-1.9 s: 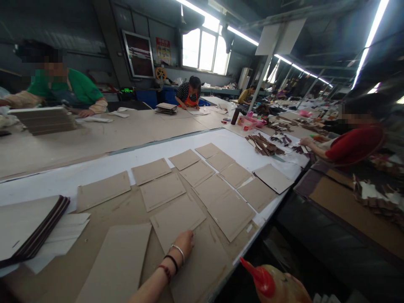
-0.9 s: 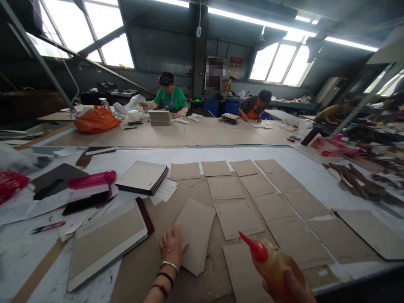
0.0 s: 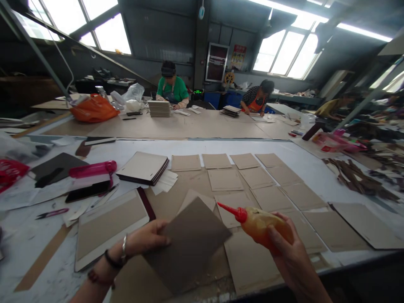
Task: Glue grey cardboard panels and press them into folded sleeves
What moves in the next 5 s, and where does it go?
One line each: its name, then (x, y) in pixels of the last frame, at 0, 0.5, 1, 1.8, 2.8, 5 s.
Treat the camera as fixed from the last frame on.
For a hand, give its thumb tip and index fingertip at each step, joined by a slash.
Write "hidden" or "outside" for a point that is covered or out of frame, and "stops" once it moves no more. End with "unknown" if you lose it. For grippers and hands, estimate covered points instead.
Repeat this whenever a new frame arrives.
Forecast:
glue squeeze bottle with red nozzle: (264, 227) (257, 231) (247, 226) (245, 215) (248, 237) (283, 238)
grey cardboard panel: (188, 244) (176, 254) (175, 251) (166, 262) (161, 238) (188, 194)
left hand: (173, 243)/(180, 234) (166, 229)/(158, 222) (166, 254)/(164, 262) (153, 238)/(156, 221) (149, 210)/(152, 194) (194, 207)/(188, 192)
right hand: (269, 228)/(272, 214) (261, 232)/(263, 219) (251, 223)/(252, 215) (247, 219)/(253, 202) (251, 238)/(255, 220) (292, 238)/(292, 223)

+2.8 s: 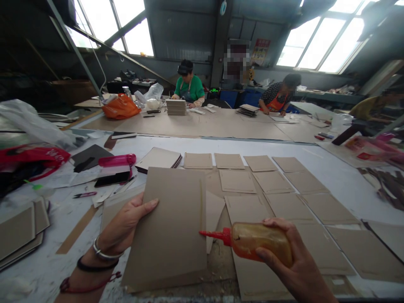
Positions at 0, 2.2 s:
glue squeeze bottle with red nozzle: (258, 242) (297, 249)
grey cardboard panel: (170, 229) (198, 191)
left hand: (161, 201)/(165, 187) (203, 203)/(198, 188)
right hand: (261, 243)/(266, 226) (309, 251)/(310, 236)

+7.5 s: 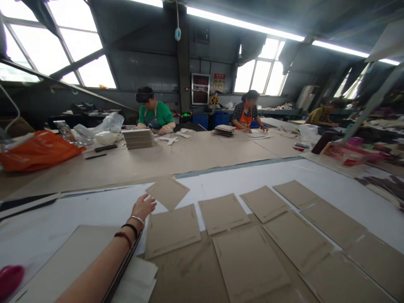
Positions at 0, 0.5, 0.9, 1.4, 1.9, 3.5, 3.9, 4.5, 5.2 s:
left hand: (155, 191)/(155, 190) outside outside unknown

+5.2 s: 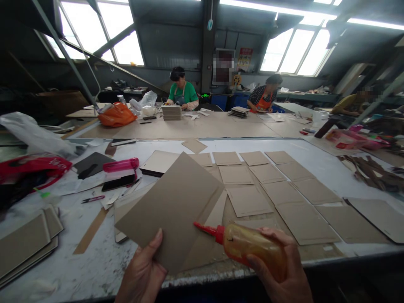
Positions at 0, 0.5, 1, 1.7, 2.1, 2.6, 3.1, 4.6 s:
glue squeeze bottle with red nozzle: (251, 247) (252, 236) (252, 226) (214, 215) (219, 231) (279, 209) (277, 209) outside
grey cardboard panel: (172, 210) (172, 210) (185, 229) (184, 251) (189, 246) (175, 232) (181, 233) hidden
left hand: (163, 231)/(155, 213) (161, 229)/(153, 213) (163, 233)/(169, 215) (167, 245)/(179, 221) (171, 242)/(183, 216) (151, 225)/(151, 210) (155, 229)/(149, 210) unknown

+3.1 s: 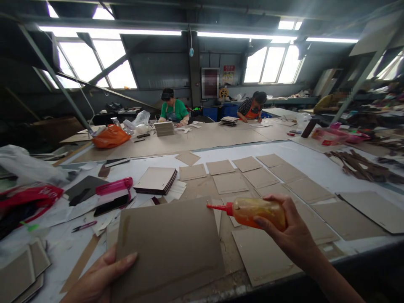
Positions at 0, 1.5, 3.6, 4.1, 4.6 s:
glue squeeze bottle with red nozzle: (256, 213) outside hidden hidden (263, 267)
grey cardboard panel: hidden hidden (202, 223) (203, 227) (179, 224)

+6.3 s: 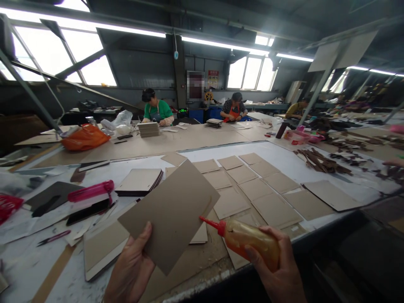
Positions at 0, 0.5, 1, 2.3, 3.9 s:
glue squeeze bottle with red nozzle: (248, 242) (244, 239) (240, 236) (275, 225) (252, 217)
grey cardboard panel: (170, 215) (172, 204) (167, 206) (179, 226) (184, 234)
left hand: (153, 224)/(149, 210) (154, 215)/(149, 202) (149, 215)/(144, 203) (158, 214)/(165, 203) (164, 226)/(177, 205)

